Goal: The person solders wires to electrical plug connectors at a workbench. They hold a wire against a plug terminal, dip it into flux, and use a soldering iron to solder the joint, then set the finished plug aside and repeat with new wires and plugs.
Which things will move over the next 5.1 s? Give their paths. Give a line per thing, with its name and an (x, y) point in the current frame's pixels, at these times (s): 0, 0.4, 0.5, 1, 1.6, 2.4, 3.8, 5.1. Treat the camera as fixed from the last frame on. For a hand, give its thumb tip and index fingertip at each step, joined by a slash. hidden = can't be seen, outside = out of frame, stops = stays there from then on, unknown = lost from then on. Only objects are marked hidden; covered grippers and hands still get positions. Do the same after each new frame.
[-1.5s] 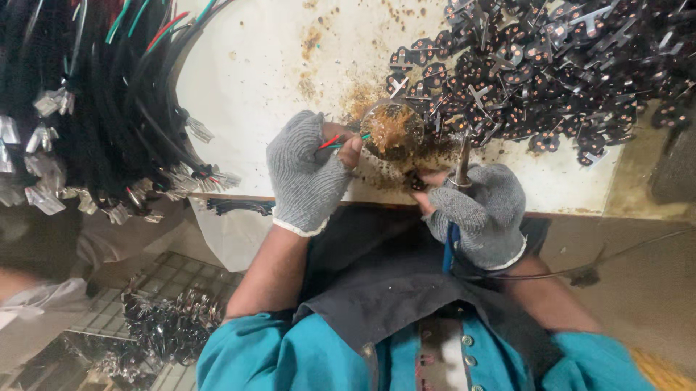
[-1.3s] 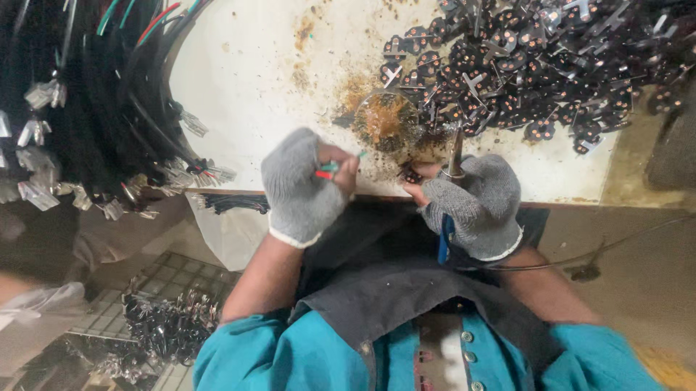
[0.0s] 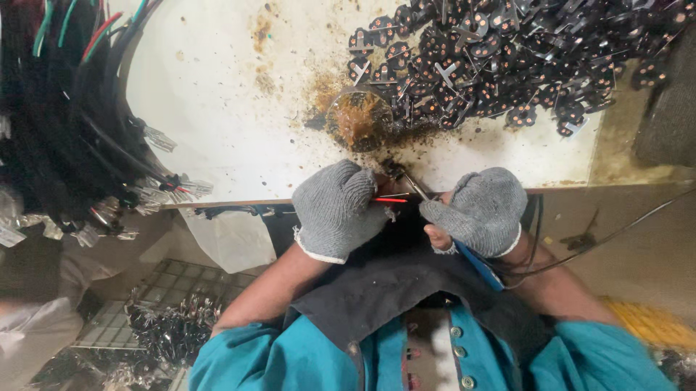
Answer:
blue-handled soldering iron: (448, 226) (447, 225) (445, 222) (447, 224) (444, 227) (446, 225) (466, 177) (463, 200)
left hand: (384, 209)/(372, 191) (384, 206)/(373, 190) (385, 207)/(374, 186) (384, 205)/(373, 185) (383, 202)/(376, 182) (384, 205)/(375, 180) (384, 198)/(372, 185) (387, 219)/(379, 209)
right hand: (428, 227)/(427, 211) (432, 227)/(422, 213) (434, 225)/(425, 208) (428, 224)/(421, 208) (436, 230)/(432, 214) (427, 227)/(434, 212) (403, 185)/(409, 182) (399, 210)/(403, 205)

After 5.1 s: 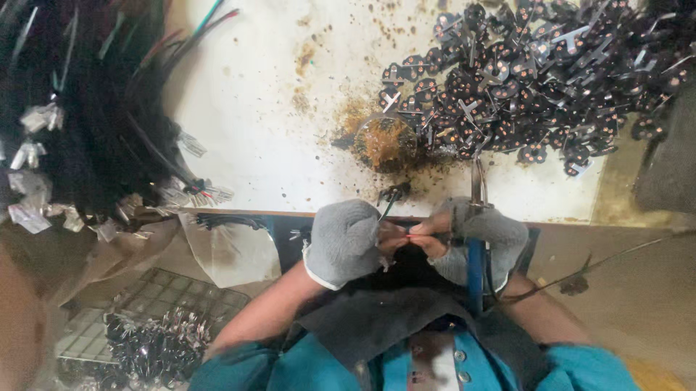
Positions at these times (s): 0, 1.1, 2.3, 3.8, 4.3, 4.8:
blue-handled soldering iron: (476, 230) (491, 216) (438, 224) (450, 257) (438, 251) (451, 260)
black cable with red and green wires: (391, 228) (322, 146) (392, 255) (394, 206) stops
black plug connector: (396, 191) (327, 99) (402, 227) (402, 193) stops
left hand: (401, 242)/(395, 232) (350, 145)/(338, 147) (394, 269)/(381, 255) (400, 209)/(385, 204) (398, 210)/(384, 207) (395, 210)/(381, 209)
right hand: (413, 235)/(417, 231) (429, 212)/(434, 200) (418, 227)/(412, 226) (428, 262)/(433, 248) (436, 260)/(448, 258) (438, 267)/(443, 258)

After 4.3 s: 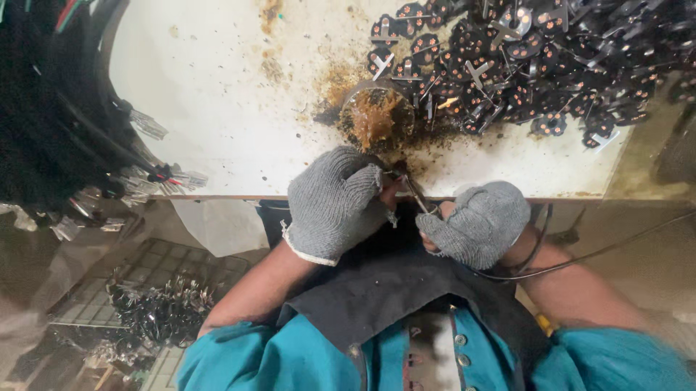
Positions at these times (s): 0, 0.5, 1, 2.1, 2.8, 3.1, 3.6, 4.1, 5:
blue-handled soldering iron: (437, 223) (451, 233) (436, 225) (478, 211) (577, 165) (547, 151) (478, 190) (462, 198) (492, 206)
black plug connector: (399, 167) (398, 169) (398, 169) (398, 174) (398, 174) (397, 174) (399, 174) (401, 179) (465, 248)
left hand: (395, 188)/(380, 187) (392, 188)/(377, 189) (392, 186)/(380, 184) (393, 190)/(375, 191) (388, 195)/(374, 188) (391, 194)/(377, 188) (387, 197)/(375, 191) (383, 203)/(373, 188) (419, 264)/(432, 237)
right hand: (435, 233)/(447, 229) (437, 241)/(443, 232) (439, 220)/(443, 239) (447, 219)/(454, 227) (496, 138)/(507, 141) (491, 128)/(503, 146) (431, 179)/(440, 182) (417, 189)/(424, 190) (460, 184)/(449, 191)

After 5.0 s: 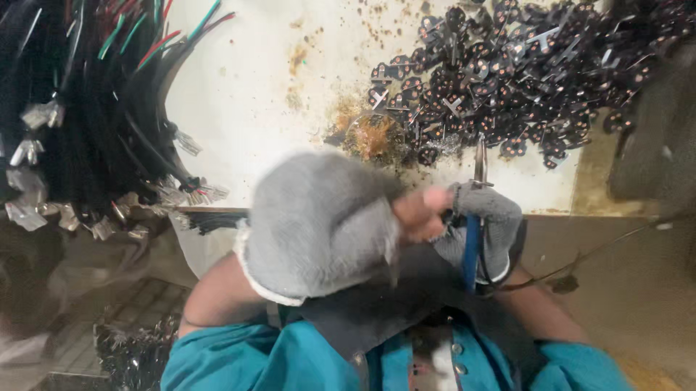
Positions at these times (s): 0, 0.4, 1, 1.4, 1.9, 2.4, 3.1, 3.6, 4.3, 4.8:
blue-handled soldering iron: (475, 212) (463, 220) (465, 218) (466, 223) (460, 221) (450, 188) (440, 206) (437, 200) (456, 204) (441, 201)
black plug connector: (447, 217) (405, 226) (402, 225) (403, 219) hidden hidden hidden hidden hidden hidden
left hand: (411, 236)/(421, 206) (390, 235)/(390, 229) (388, 229)/(391, 218) (389, 236)/(394, 218) (380, 240)/(379, 213) (392, 211)/(367, 223) (378, 220)/(378, 208) (382, 223)/(379, 211) (382, 218)/(383, 205) (384, 215)/(379, 210)
right hand: (447, 194)/(438, 200) (410, 226)/(414, 220) (415, 234)/(416, 224) (419, 229)/(419, 218) (435, 220)/(427, 211) (421, 178)/(419, 185) (402, 206)/(416, 208) (404, 203)/(411, 199) (420, 193)/(421, 187) (402, 204)/(415, 206)

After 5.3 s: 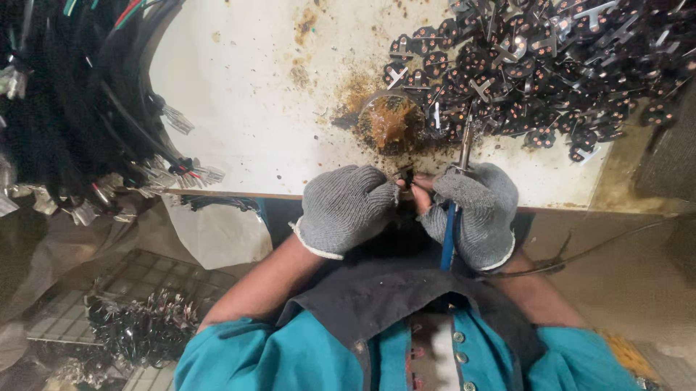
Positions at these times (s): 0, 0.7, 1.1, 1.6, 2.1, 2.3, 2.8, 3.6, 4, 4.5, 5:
blue-handled soldering iron: (458, 193) (460, 196) (462, 193) (463, 197) (466, 195) (466, 192) (513, 214) (483, 247) (483, 208) (475, 211) (494, 208)
black cable with red and green wires: hidden hidden hidden hidden (118, 110) (122, 99) (394, 222) (385, 207) (380, 217) (384, 220) (380, 213)
left hand: (394, 198)/(389, 196) (391, 206)/(388, 196) (395, 200)/(391, 194) (396, 206)/(391, 194) (140, 132)/(119, 132) (159, 127)/(116, 125) (342, 246)/(337, 234) (385, 220)/(382, 201) (390, 227)/(390, 215) (387, 233)/(392, 217) (386, 232)/(383, 208)
right hand: (415, 192)/(428, 190) (423, 187)/(432, 192) (419, 191)/(430, 188) (430, 196)/(422, 179) (421, 191)/(418, 175) (423, 193)/(420, 174) (438, 222)/(442, 193) (427, 236)/(429, 225) (418, 231)/(424, 215) (419, 223)/(419, 213) (424, 216)/(429, 207)

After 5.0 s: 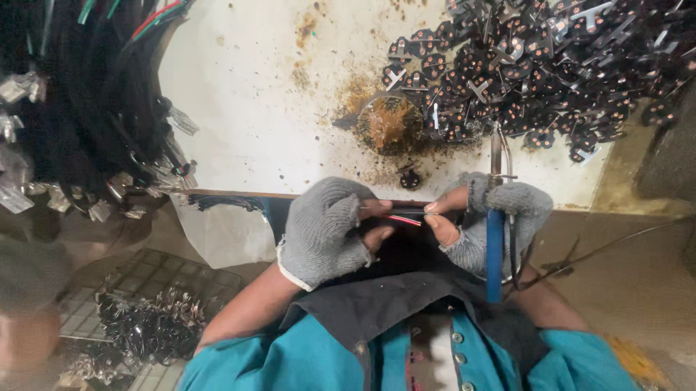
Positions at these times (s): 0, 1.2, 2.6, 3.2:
blue-handled soldering iron: (496, 210) (498, 197) stops
black cable with red and green wires: (381, 214) (354, 200) stops
left hand: (387, 233)/(383, 208) (89, 246)/(128, 204) (129, 216)/(127, 208) (142, 206)/(139, 210)
right hand: (425, 217)/(431, 208) (432, 206)/(437, 199) (433, 206)/(440, 198) (435, 204)/(442, 199)

